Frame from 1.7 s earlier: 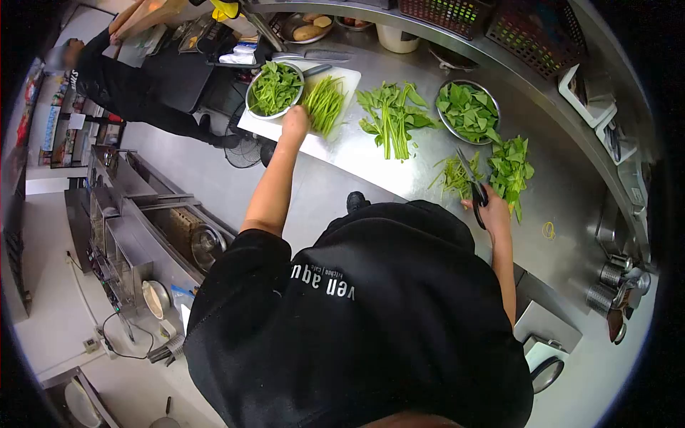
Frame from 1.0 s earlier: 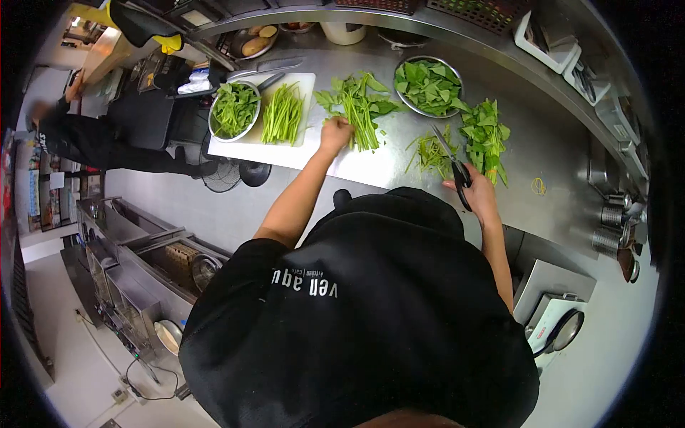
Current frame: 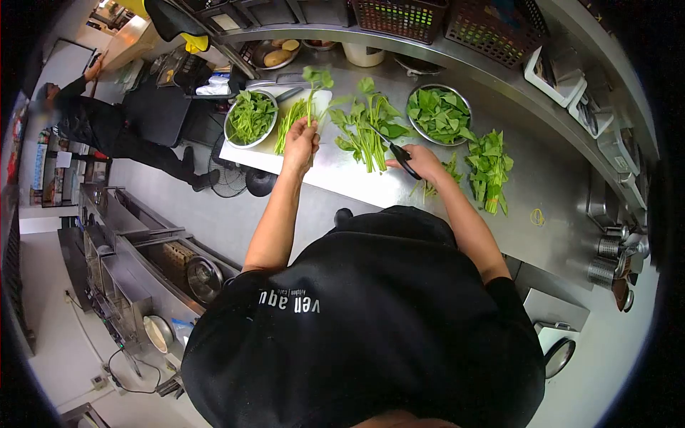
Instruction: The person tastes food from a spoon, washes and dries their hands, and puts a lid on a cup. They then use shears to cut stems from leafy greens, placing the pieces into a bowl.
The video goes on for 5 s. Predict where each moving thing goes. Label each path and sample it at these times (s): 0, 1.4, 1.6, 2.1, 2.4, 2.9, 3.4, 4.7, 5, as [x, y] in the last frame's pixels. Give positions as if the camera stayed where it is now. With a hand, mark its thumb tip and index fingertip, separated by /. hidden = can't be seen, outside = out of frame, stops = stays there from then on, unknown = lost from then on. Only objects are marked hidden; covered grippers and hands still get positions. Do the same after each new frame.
black-handled kitchen shears: [395, 149] [459, 156] [460, 154] [462, 150] [465, 152] [468, 151] [470, 149] [472, 178] [481, 201]
thin forked leafy stalk: [311, 101] [429, 95] [431, 95] [435, 95] [433, 106] [430, 112] [429, 117] [438, 133] [449, 151]
left hand: [316, 121]/[316, 117] [428, 118]/[425, 109] [430, 117]/[427, 108] [432, 114]/[428, 107] [423, 115]/[421, 115] [418, 116]/[417, 119] [418, 116]/[418, 121] [427, 134]/[429, 130] [435, 152]/[438, 148]
right hand: [387, 161]/[401, 156] [455, 164]/[452, 173] [458, 162]/[453, 170] [458, 154]/[456, 164] [460, 161]/[459, 166] [463, 159]/[465, 165] [466, 156]/[467, 165] [465, 191]/[470, 190] [476, 220]/[486, 206]

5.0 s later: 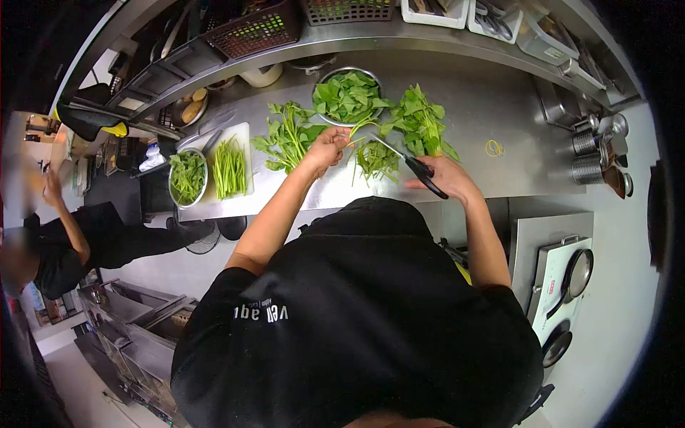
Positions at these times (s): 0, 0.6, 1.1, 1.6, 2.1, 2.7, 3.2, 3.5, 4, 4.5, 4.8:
black-handled kitchen shears: [410, 162] [419, 163] [420, 168] [419, 169] [419, 170] [416, 173] [413, 168] [357, 167] [271, 171] [203, 208] [188, 207]
thin forked leafy stalk: [362, 128] [370, 141] [371, 146] [370, 148] [372, 149] [372, 152] [351, 150] [319, 137] [233, 170] [192, 196] [180, 196]
left hand: [348, 136]/[351, 130] [359, 145]/[362, 140] [362, 149]/[365, 144] [361, 151]/[364, 146] [363, 151]/[366, 147] [364, 155]/[367, 151] [343, 152]/[345, 149] [312, 149]/[313, 143] [233, 181]/[231, 174] [193, 204]/[192, 199] [181, 204]/[180, 199]
right hand: [410, 183]/[419, 164] [418, 187]/[431, 162] [419, 192]/[432, 174] [419, 192]/[433, 178] [419, 192]/[431, 178] [416, 191]/[428, 185] [415, 185]/[422, 182] [360, 180]/[370, 186] [271, 182]/[291, 182] [198, 206]/[226, 211] [182, 209]/[207, 211]

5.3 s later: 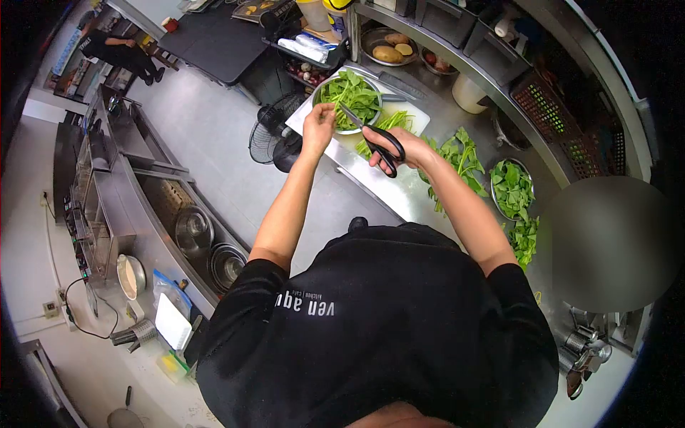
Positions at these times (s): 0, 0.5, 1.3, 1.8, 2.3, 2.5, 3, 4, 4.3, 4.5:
black-handled kitchen shears: [364, 127] [358, 116] [461, 195] [507, 261] [503, 273] [509, 278] [503, 259] [511, 267] [509, 266] [505, 262]
thin forked leafy stalk: [338, 105] [333, 97] [430, 129] [510, 208] [512, 232] [513, 214] [387, 128] hidden hidden hidden
long leafy green stalk: hidden hidden hidden hidden hidden hidden hidden [460, 168] [476, 170] [487, 195]
left hand: [334, 110]/[334, 105] [326, 99]/[327, 95] [435, 116]/[432, 110] [509, 220]/[510, 210] [505, 243]/[508, 237] [502, 230]/[504, 221] [383, 140]/[386, 132] [461, 177]/[459, 165] [470, 184]/[469, 176] [482, 206]/[483, 198]
right hand: [365, 126]/[376, 153] [353, 111]/[366, 135] [456, 225]/[472, 195] [496, 279]/[510, 264] [496, 285]/[508, 280] [500, 284]/[515, 275] [495, 272]/[510, 260] [503, 280]/[517, 269] [501, 280]/[505, 267] [498, 279]/[499, 269]

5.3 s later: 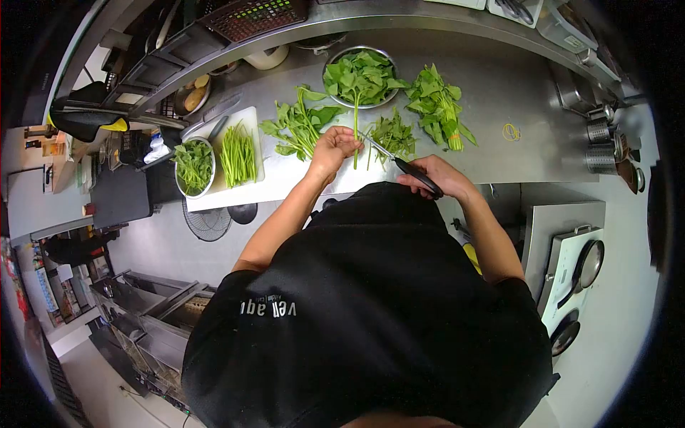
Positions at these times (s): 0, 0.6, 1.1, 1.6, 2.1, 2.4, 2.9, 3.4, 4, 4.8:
black-handled kitchen shears: [398, 162] [413, 154] [412, 150] [414, 156] [418, 167] [418, 168] [423, 154] [419, 148] [373, 148] [268, 161]
long leafy green stalk: [356, 121] [360, 123] [362, 139] [363, 149] [355, 165] [353, 164] [351, 154] [346, 141] [303, 132] [237, 154]
left hand: [357, 140]/[352, 130] [356, 148]/[352, 131] [357, 159]/[358, 142] [357, 163]/[361, 149] [350, 166]/[357, 159] [348, 165]/[356, 159] [340, 167]/[346, 158] [335, 153]/[336, 142] [299, 142]/[297, 132] [241, 159]/[237, 153]
right hand: [398, 176]/[412, 182] [409, 177]/[417, 158] [409, 179]/[424, 141] [413, 182]/[422, 152] [421, 189]/[425, 163] [422, 190]/[426, 169] [420, 172]/[426, 165] [416, 165]/[424, 161] [379, 171]/[384, 159] [270, 174]/[288, 172]

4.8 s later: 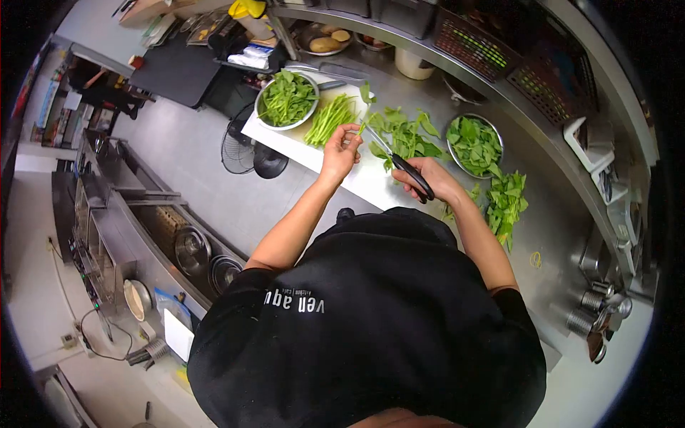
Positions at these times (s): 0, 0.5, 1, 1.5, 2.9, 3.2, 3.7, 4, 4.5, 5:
black-handled kitchen shears: [395, 158] [296, 113] [298, 112] [362, 115] [495, 187] [480, 179] [488, 194] [485, 201] [464, 199] [447, 202]
long leafy green stalk: [360, 127] [270, 110] [261, 116] [314, 111] [336, 107] [327, 112] hidden hidden hidden hidden
left hand: [361, 134]/[359, 126] [270, 108]/[268, 102] [260, 116]/[262, 108] [312, 109]/[318, 104] [334, 104]/[335, 101] [328, 107]/[325, 101] [387, 138]/[381, 138] [401, 162]/[391, 161] [396, 157]/[394, 160] [386, 152]/[383, 151]
right hand: [392, 170]/[400, 179] [292, 126]/[312, 128] [297, 129]/[307, 120] [359, 134]/[366, 125] [489, 192]/[486, 198] [472, 185]/[472, 188] [478, 200]/[477, 203] [477, 208]/[476, 210] [455, 215]/[463, 199] [440, 221]/[445, 203]

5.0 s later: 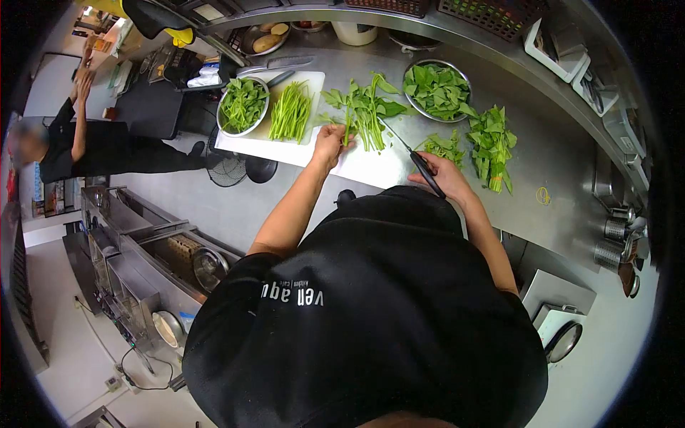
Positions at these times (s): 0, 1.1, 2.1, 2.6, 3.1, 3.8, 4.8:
black-handled kitchen shears: [414, 155] [421, 163] [463, 138] [462, 125] [468, 121] [460, 131] [453, 142]
thick leafy green stalk: [348, 121] [404, 127] [464, 109] [453, 96] [450, 99] [410, 82] [405, 73]
left hand: [344, 123]/[341, 124] [382, 141]/[382, 129] [434, 110]/[439, 99] [430, 97]/[435, 88] [425, 98]/[433, 93] [400, 101]/[404, 101] [411, 96]/[404, 89]
right hand: [411, 177]/[413, 156] [422, 188]/[422, 168] [458, 159]/[463, 142] [455, 141]/[458, 132] [463, 134]/[466, 125] [453, 145]/[455, 142] [447, 158]/[448, 146]

